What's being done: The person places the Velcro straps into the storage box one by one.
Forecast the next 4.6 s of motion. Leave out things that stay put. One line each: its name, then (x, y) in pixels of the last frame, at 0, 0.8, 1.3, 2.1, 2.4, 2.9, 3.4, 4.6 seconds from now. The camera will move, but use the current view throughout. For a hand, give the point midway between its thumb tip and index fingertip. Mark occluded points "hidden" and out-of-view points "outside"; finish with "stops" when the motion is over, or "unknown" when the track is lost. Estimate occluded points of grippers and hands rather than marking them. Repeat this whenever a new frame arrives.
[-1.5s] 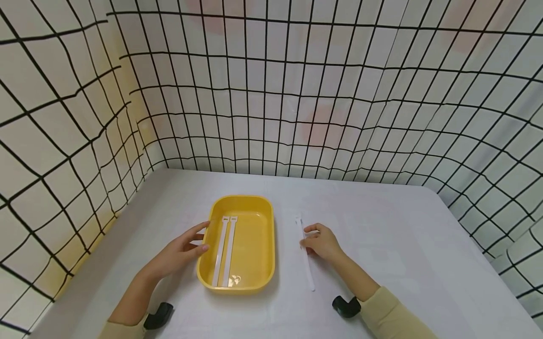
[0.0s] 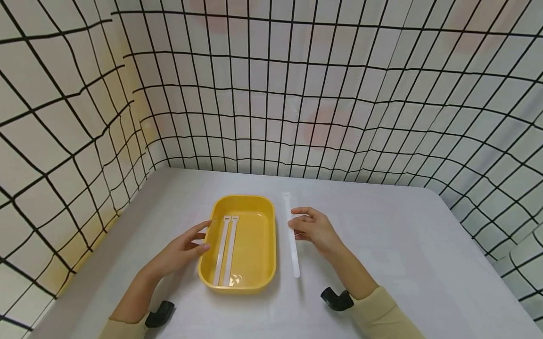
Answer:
white Velcro strap: (292, 235) (272, 233) (258, 235) (239, 241) (237, 244) (238, 245) (239, 247) (241, 250)
right hand: (294, 217) (275, 215) (261, 218) (244, 224) (243, 227) (243, 230) (245, 232) (248, 239)

